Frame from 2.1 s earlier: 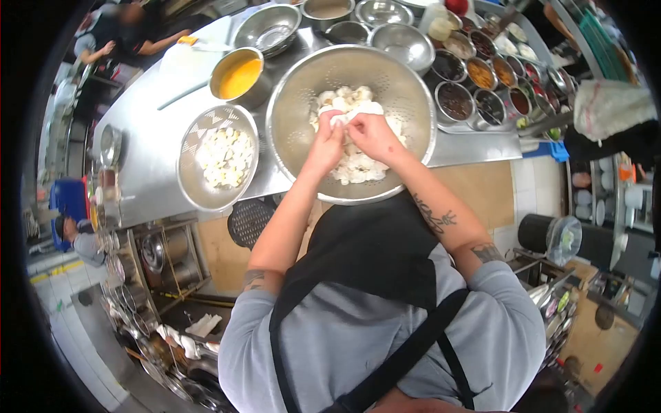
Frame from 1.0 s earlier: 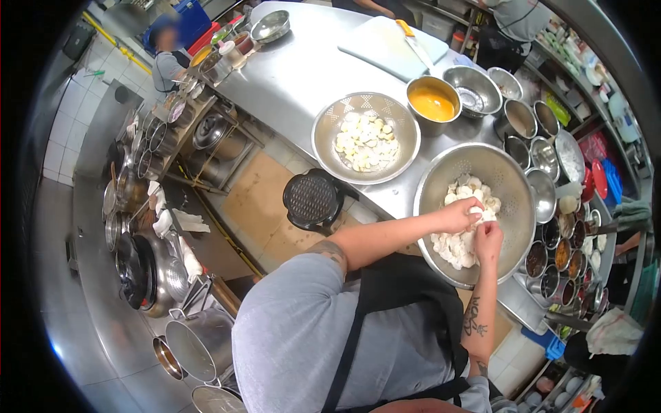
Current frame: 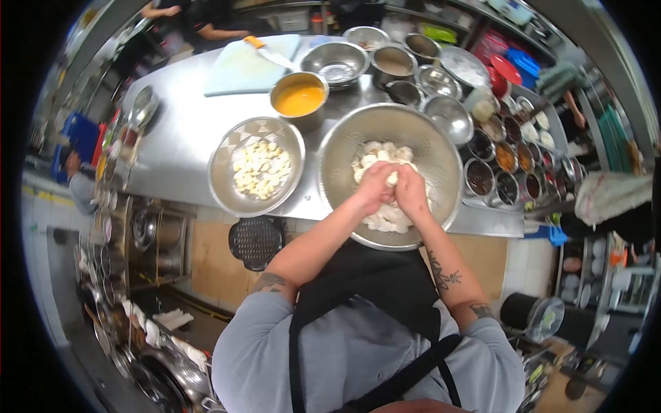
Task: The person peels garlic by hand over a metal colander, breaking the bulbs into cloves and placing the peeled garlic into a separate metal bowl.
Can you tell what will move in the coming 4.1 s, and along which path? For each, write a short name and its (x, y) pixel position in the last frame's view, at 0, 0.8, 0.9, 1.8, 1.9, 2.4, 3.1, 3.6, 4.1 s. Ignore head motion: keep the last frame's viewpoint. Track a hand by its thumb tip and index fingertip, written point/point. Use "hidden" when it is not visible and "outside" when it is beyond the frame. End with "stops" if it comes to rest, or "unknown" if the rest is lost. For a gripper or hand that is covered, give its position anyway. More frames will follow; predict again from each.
left hand: (395, 168)/(396, 167) (392, 165)/(398, 164) (395, 164)/(401, 163) (391, 163)/(402, 165) (394, 163)/(403, 166) (388, 162)/(398, 169) (392, 170)/(391, 172) (387, 166)/(394, 168) (405, 192)/(403, 180)
right hand: (400, 170)/(394, 172) (396, 175)/(402, 168) (393, 176)/(390, 171) (412, 168)/(410, 165) (409, 171)/(406, 168) (401, 179)/(400, 176) (399, 182)/(401, 183) (413, 177)/(413, 172) (314, 311)/(298, 299)

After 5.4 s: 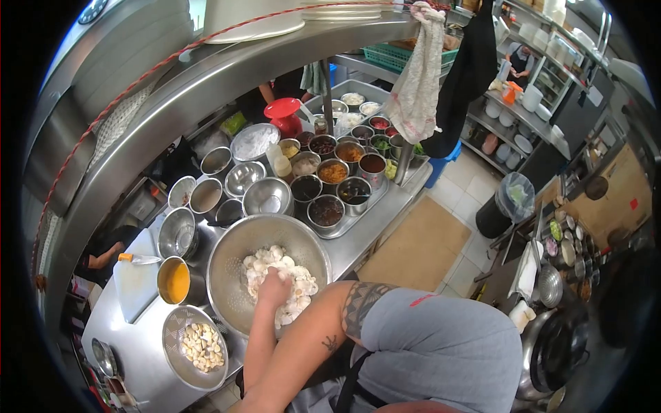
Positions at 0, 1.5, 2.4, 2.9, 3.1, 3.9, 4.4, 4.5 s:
white garlic bulb: (281, 275) (262, 281) (258, 277) stops
left hand: (288, 279)/(277, 275) (257, 279)/(262, 271) (257, 275)/(261, 273) (248, 273)/(258, 272) (245, 273)/(255, 268) (251, 276)/(260, 270) stops
right hand: outside (255, 275)/(254, 272) (259, 270)/(267, 265) (257, 274)/(262, 279) (260, 264)/(264, 266) (271, 263)/(269, 265) (255, 272)/(256, 273) (254, 270)/(255, 272)

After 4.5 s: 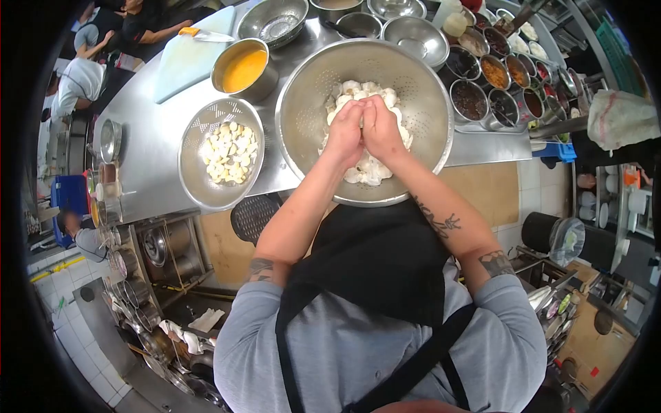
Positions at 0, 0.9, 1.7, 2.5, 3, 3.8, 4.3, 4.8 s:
white garlic bulb: (362, 115) (367, 110) (364, 117) (352, 122) (357, 115) (363, 121) (369, 136) (369, 137)
left hand: (361, 104)/(373, 102) (358, 101)/(370, 105) (367, 128)/(360, 112) (348, 111)/(350, 117) (339, 118)/(336, 104) (357, 115)/(364, 120) (369, 125)/(363, 129) (367, 123)/(365, 133)
right hand: (368, 103)/(364, 104) (378, 108)/(379, 114) (372, 112)/(378, 116) (353, 101)/(341, 118) (364, 104)/(358, 112) (368, 126)/(365, 129) (370, 130)/(366, 145) (375, 131)/(369, 143)

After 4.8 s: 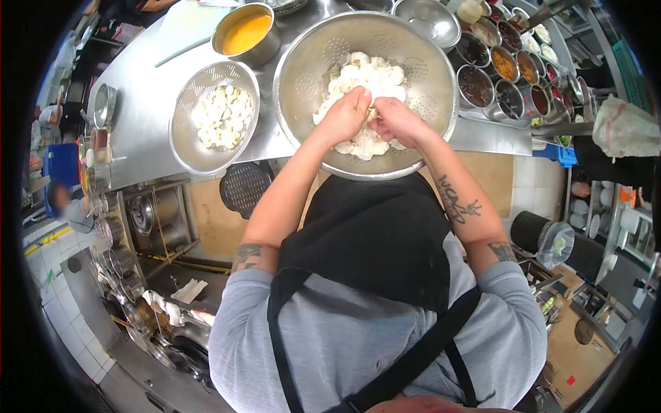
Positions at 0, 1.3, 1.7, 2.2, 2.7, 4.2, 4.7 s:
left hand: (369, 94)/(365, 105) (366, 93)/(367, 97) (374, 102)/(373, 102) (368, 110)/(357, 94) (366, 94)/(368, 90) stops
right hand: (376, 103)/(369, 115) (371, 94)/(371, 97) (372, 92)/(376, 92) (388, 90)/(387, 85) (372, 98)/(365, 94) (368, 83)/(370, 89) (370, 89)/(371, 91)

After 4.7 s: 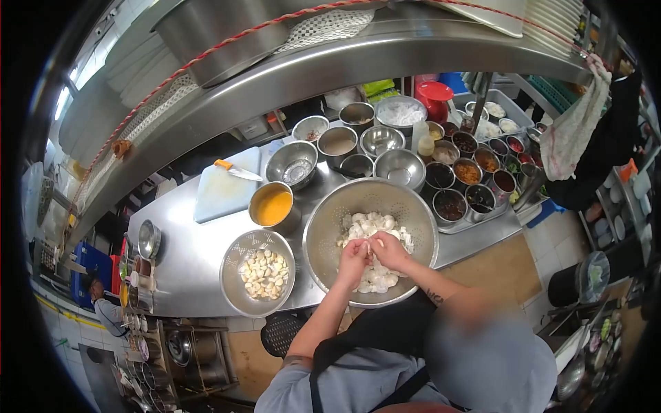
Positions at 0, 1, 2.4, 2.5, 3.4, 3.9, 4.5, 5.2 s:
left hand: (366, 244)/(369, 243) (365, 244)/(367, 239) (370, 246)/(371, 244) (368, 245)/(368, 242) (377, 254)/(375, 244) (376, 253)/(373, 242) stops

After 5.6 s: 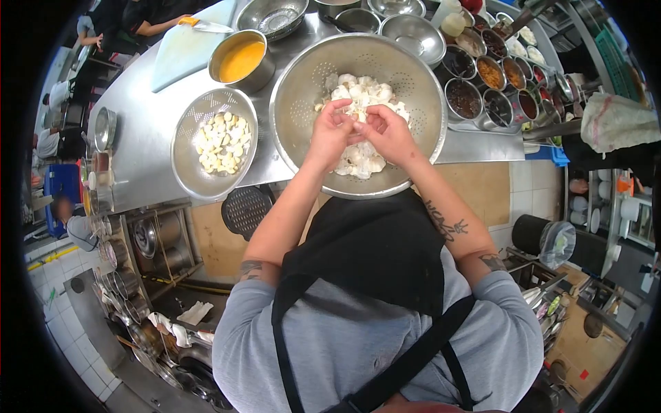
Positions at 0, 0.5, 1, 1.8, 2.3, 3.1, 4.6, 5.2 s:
garlic clove: (351, 118) (363, 122) (362, 122) (359, 115) (350, 122) (362, 128) (364, 125) hidden
left hand: (355, 115)/(355, 111) (359, 119)/(360, 125) (363, 125)/(361, 129) (362, 118)/(363, 123) (347, 115)/(352, 124) (359, 120)/(363, 125) (361, 118)/(357, 122) (286, 97)/(291, 111)

